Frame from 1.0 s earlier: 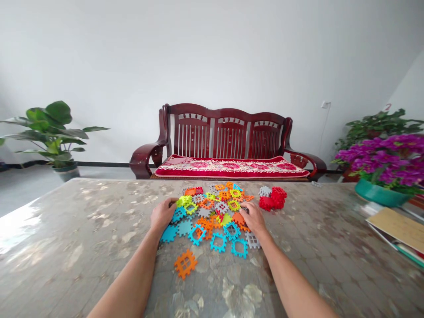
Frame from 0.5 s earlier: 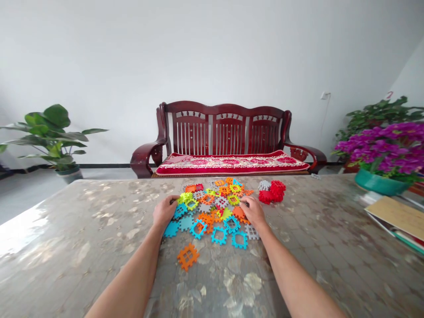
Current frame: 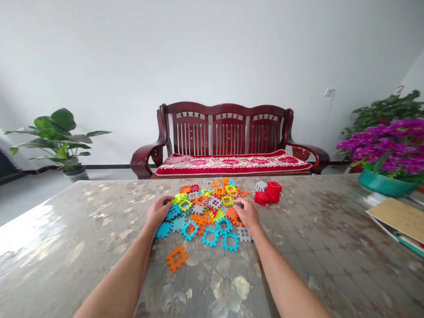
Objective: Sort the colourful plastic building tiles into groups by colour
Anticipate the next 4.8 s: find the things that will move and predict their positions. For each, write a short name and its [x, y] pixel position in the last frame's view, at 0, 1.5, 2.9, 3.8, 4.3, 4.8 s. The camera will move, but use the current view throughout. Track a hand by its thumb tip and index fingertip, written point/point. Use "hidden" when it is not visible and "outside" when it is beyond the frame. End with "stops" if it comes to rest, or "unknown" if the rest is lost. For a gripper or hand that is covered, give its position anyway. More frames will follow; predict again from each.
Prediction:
orange window tile: [176, 259] [176, 259] [176, 259] [176, 259] [180, 249] hidden
left hand: [171, 203]/[173, 200] [179, 200]/[176, 197] [203, 205]/[201, 197] [196, 195]/[197, 192] [186, 252]/[189, 223] [200, 222]/[198, 205]

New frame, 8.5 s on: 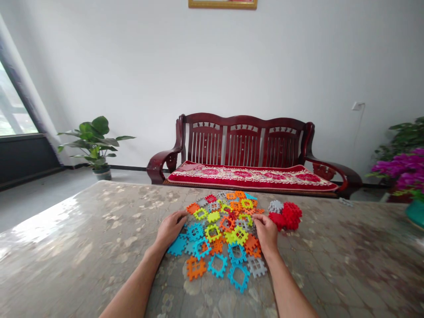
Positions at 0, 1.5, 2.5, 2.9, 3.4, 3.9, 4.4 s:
grey plastic tile: [242, 224] [241, 225] [272, 200] [273, 201] stops
right hand: [255, 219]/[253, 217] [246, 233]/[236, 214] [276, 204]/[269, 194] [272, 204]/[275, 199] [270, 199]/[274, 197] [223, 206]/[219, 201] [226, 203]/[223, 199]

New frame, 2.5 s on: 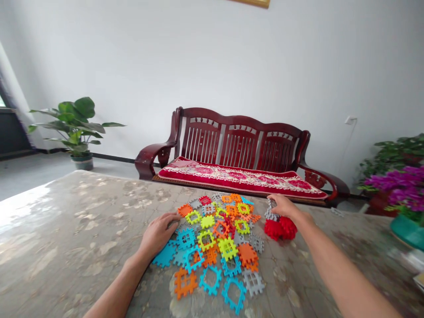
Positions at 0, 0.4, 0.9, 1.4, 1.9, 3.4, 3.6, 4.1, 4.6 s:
grey plastic tile: hidden hidden hidden [218, 211] [218, 204] [239, 207] [260, 200] [272, 210] [273, 212]
right hand: [274, 212]/[266, 199] [270, 211]/[272, 206] [268, 205]/[271, 203] [219, 210]/[214, 204] [222, 206]/[218, 202] [240, 212]/[237, 200] [262, 206]/[259, 195] [277, 213]/[274, 203] [267, 210]/[263, 200]

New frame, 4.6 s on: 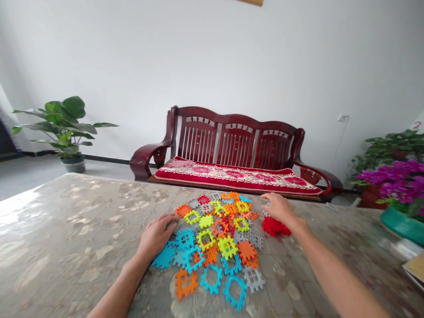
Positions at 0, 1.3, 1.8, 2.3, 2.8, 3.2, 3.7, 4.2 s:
grey window tile: [253, 279] [253, 279] [253, 279] [253, 279] [253, 279] [252, 277] [253, 277] [258, 236]
right hand: [266, 207]/[261, 198] [222, 235]/[218, 221] [231, 226]/[224, 215] [239, 235]/[231, 233] [251, 254]/[238, 246] [256, 278]/[248, 263] [260, 292]/[250, 271] [264, 239]/[260, 240]

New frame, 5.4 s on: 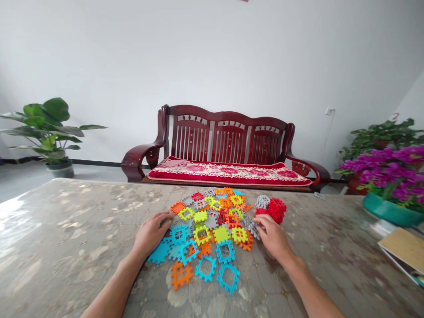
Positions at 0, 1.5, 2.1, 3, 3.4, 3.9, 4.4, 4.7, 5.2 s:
grey window tile: [254, 226] [256, 226] [258, 218] [272, 191] [267, 189] [264, 193] [263, 198] stops
right hand: [260, 228]/[252, 222] [257, 230]/[254, 217] [255, 223]/[255, 211] [270, 196]/[271, 188] [266, 194]/[266, 187] [263, 196]/[263, 188] [263, 202]/[264, 195] [261, 196]/[264, 189] [243, 224]/[240, 215]

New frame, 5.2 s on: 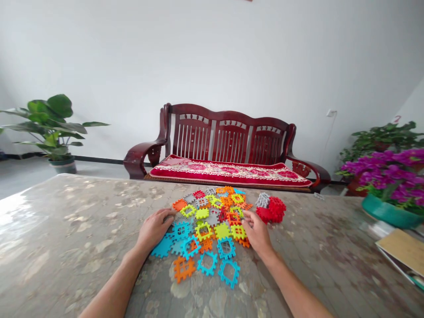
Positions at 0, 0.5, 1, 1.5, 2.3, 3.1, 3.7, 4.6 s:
blue window tile: [182, 230] [182, 230] [182, 230] [174, 229] [171, 233] [169, 233] [161, 221] [166, 221]
left hand: [171, 218]/[175, 215] [174, 217]/[178, 215] [180, 226]/[182, 226] [173, 219]/[180, 214] [177, 211]/[178, 210] [187, 220]/[194, 209] [187, 214]/[191, 213] [208, 210]/[210, 208]
right hand: [244, 222]/[241, 213] [242, 223]/[237, 223] [242, 222]/[238, 222] [242, 223]/[238, 223] [243, 224]/[237, 223] [242, 224]/[237, 223] [243, 224]/[237, 223] [237, 229]/[235, 219]

